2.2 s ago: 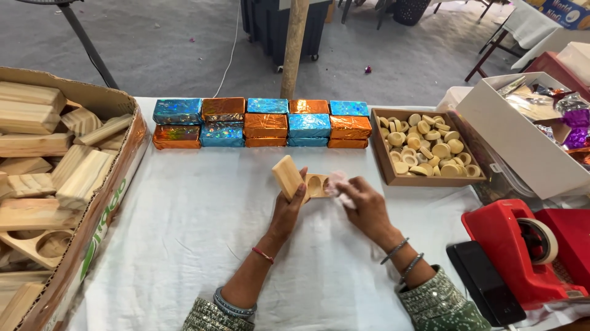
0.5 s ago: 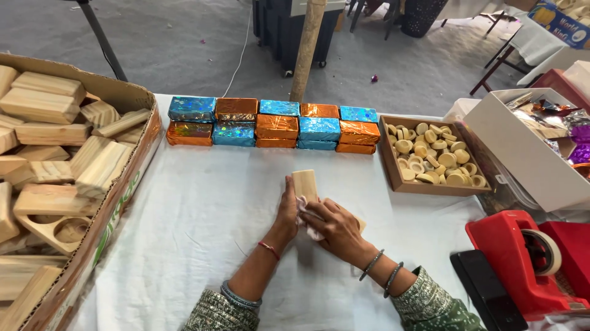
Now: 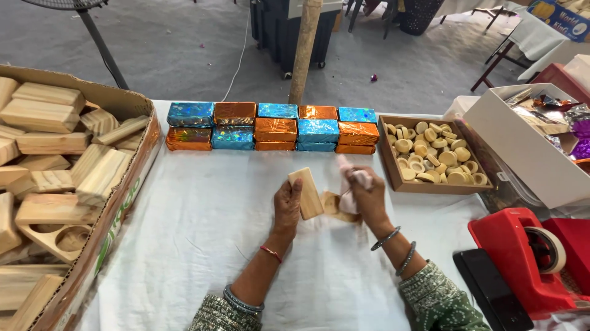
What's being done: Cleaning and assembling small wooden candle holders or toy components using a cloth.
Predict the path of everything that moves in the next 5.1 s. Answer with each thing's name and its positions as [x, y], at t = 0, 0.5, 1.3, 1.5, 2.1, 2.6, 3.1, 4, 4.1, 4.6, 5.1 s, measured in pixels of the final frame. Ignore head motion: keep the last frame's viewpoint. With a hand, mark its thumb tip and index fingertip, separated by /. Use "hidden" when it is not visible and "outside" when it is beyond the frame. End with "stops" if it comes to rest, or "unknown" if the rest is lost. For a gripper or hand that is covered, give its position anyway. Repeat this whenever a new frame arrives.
wooden two-hole box with swivel lid: [316, 200] [345, 212] [348, 209] [353, 199] [349, 206] [351, 208] [348, 205] [340, 193] [340, 191] [342, 194] [345, 204]
small pale pink cloth: [352, 187] [373, 181] [353, 240] [337, 214] [388, 209] [372, 184] [378, 185] [367, 188] [354, 198] [369, 188] [355, 195]
left hand: [298, 180]/[304, 182] [331, 234]/[350, 224] [345, 253]/[329, 187] [346, 253]/[329, 187] [347, 250]/[334, 191] [347, 248]/[336, 193] [343, 251]/[335, 194] [336, 214]/[335, 193] [338, 216]/[337, 193] [343, 233]/[337, 176] [342, 244]/[360, 194]
right hand: [349, 175]/[350, 171] [368, 176]/[372, 171] [353, 247]/[343, 233] [337, 223]/[333, 207] [387, 215]/[375, 202] [368, 188]/[364, 176] [371, 186]/[372, 176] [357, 192]/[364, 171] [350, 202]/[353, 176] [367, 191]/[365, 176] [350, 208]/[347, 178]

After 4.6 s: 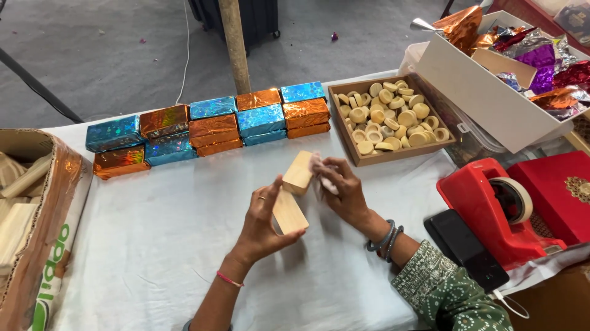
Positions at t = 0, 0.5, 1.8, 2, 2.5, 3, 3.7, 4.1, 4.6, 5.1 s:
wooden two-hole box with swivel lid: [291, 193] [296, 203] [290, 197] [286, 197] [293, 200] [284, 212] [259, 191] [255, 188] [258, 197] [250, 208]
small pale pink cloth: [324, 177] [311, 187] [314, 207] [306, 210] [314, 212] [315, 211] [306, 199] [313, 198] [307, 201] [304, 192]
left hand: [302, 233]/[280, 176] [304, 245]/[307, 192] [303, 216]/[278, 171] [302, 217]/[280, 172] [304, 224]/[290, 180] [297, 224]/[291, 192] [263, 192]/[261, 185] [257, 191]/[254, 178] [225, 184]/[238, 183] [233, 212]/[228, 207]
right hand: [322, 180]/[315, 165] [309, 200]/[298, 171] [307, 212]/[300, 197] [302, 218]/[292, 205] [303, 201]/[295, 191] [301, 194]/[297, 195] [302, 197]/[298, 186] [299, 195]/[301, 178] [304, 204]/[296, 195] [301, 202]/[299, 178]

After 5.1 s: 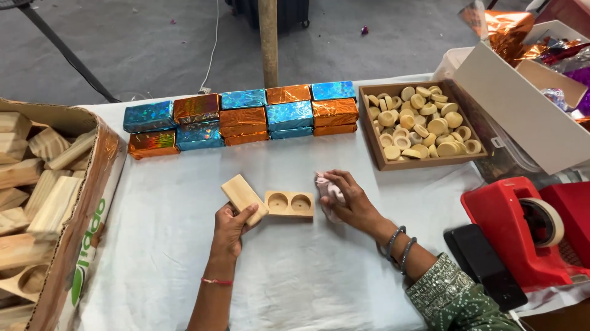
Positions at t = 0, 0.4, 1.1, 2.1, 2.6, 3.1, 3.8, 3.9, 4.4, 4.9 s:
wooden two-hole box with swivel lid: [272, 203] [274, 206] [268, 212] [241, 218] stops
small pale pink cloth: [328, 193] [312, 206] [337, 193] [344, 195] [346, 194] [349, 193] [332, 200] [331, 199] [336, 201] [324, 192]
small round wooden cup: hidden hidden hidden hidden hidden [389, 127] [314, 199] [314, 199] [324, 202] [321, 203]
left hand: [256, 205]/[251, 200] [261, 208]/[259, 205] [248, 209]/[220, 192] [357, 177]/[361, 145] [387, 135]/[383, 117] [393, 138]/[385, 121] [323, 207]/[316, 188] [322, 206]/[316, 186] [324, 211]/[324, 191] [320, 198]/[327, 206]
right hand: [325, 203]/[325, 179] [316, 221]/[307, 203] [327, 198]/[337, 191] [336, 194]/[342, 185] [339, 200]/[346, 182] [339, 194]/[344, 182] [331, 197]/[326, 194] [330, 198]/[324, 195] [328, 203]/[326, 189] [328, 203]/[325, 187]

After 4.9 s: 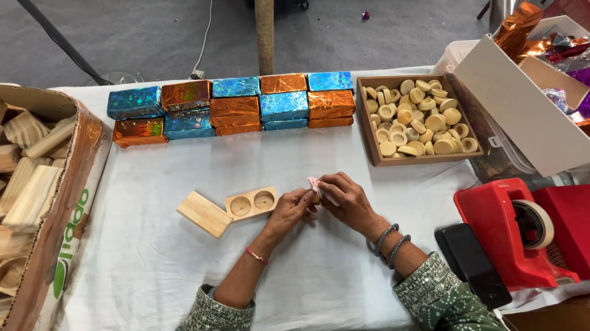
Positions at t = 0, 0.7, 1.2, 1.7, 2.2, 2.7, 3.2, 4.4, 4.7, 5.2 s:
small pale pink cloth: [316, 187] [316, 186] [317, 184] [322, 182] [321, 191] [331, 195] [324, 190] [316, 183] [320, 185] [324, 198]
small round wooden cup: [313, 197] [313, 195] [314, 193] [313, 187] [310, 186] [310, 184] [314, 187] [312, 190] [307, 183] [308, 181]
left hand: [312, 192]/[320, 200] [314, 193]/[322, 189] [313, 194]/[320, 185] [311, 193]/[316, 179] [312, 196]/[312, 174] [311, 194]/[311, 174] [317, 197]/[315, 178] [316, 193]/[316, 194] [304, 184]/[308, 187] [308, 186]/[308, 185]
right hand: [320, 197]/[317, 181] [319, 196]/[317, 182] [319, 192]/[318, 179] [323, 189]/[320, 177] [319, 195]/[315, 186] [328, 188]/[324, 183] [319, 188]/[315, 175] [318, 192]/[316, 177] [321, 191]/[318, 180] [319, 196]/[314, 190]

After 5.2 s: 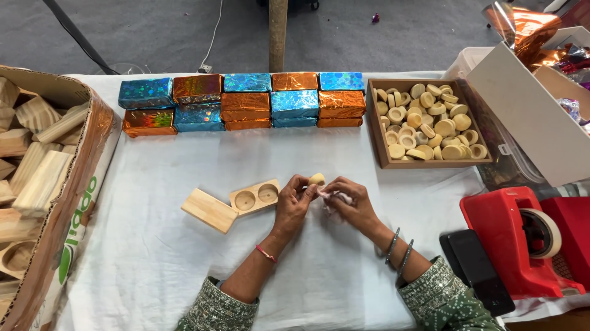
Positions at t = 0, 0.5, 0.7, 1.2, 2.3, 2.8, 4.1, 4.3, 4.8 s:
small pale pink cloth: [332, 198] [326, 185] [330, 194] [325, 195] [341, 191] [342, 200] [340, 202] [343, 193] [325, 189]
small round wooden cup: [316, 180] [317, 188] [315, 179] [271, 189] hidden [273, 193] stops
small round wooden cup: hidden hidden hidden hidden hidden hidden [403, 128] [347, 173] [310, 189]
left hand: [316, 185]/[317, 184] [323, 194]/[321, 183] [314, 184]/[311, 174] [268, 181]/[266, 180] [287, 179]/[278, 183] [398, 126]/[398, 115] [403, 136]/[407, 123] [348, 180]/[353, 165] [318, 196]/[316, 185]
right hand: [327, 196]/[321, 189] [326, 191]/[323, 177] [324, 193]/[322, 179] [324, 191]/[322, 182] [339, 178]/[341, 171] [339, 182]/[343, 177] [338, 180]/[341, 179] [345, 172]/[345, 168] [322, 197]/[326, 186]

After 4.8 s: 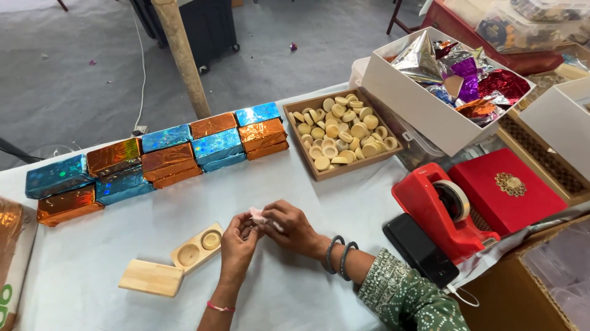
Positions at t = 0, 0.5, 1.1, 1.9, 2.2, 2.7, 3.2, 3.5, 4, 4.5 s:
small pale pink cloth: [263, 218] [273, 231] [272, 236] [271, 225] [264, 226] [270, 227] [267, 226] [270, 221] [271, 226] [268, 234]
small round wooden cup: [252, 222] [259, 215] [259, 215] [255, 214] [258, 221] [261, 220] [261, 221] [262, 219] [256, 211] [259, 213]
left hand: [261, 226]/[257, 216] [261, 221]/[259, 204] [261, 220]/[261, 209] [256, 216]/[263, 210] [258, 218]/[267, 215] [266, 224]/[267, 213] [265, 222]/[267, 215] [263, 224]/[265, 213] [260, 222]/[255, 202] [260, 218]/[261, 209]
right hand: [261, 226]/[263, 215] [269, 219]/[264, 214] [267, 227]/[263, 215] [276, 213]/[275, 206] [268, 223]/[259, 208] [268, 222]/[259, 208] [267, 222]/[260, 210] [270, 221]/[260, 204] [270, 220]/[263, 205] [271, 223]/[263, 215]

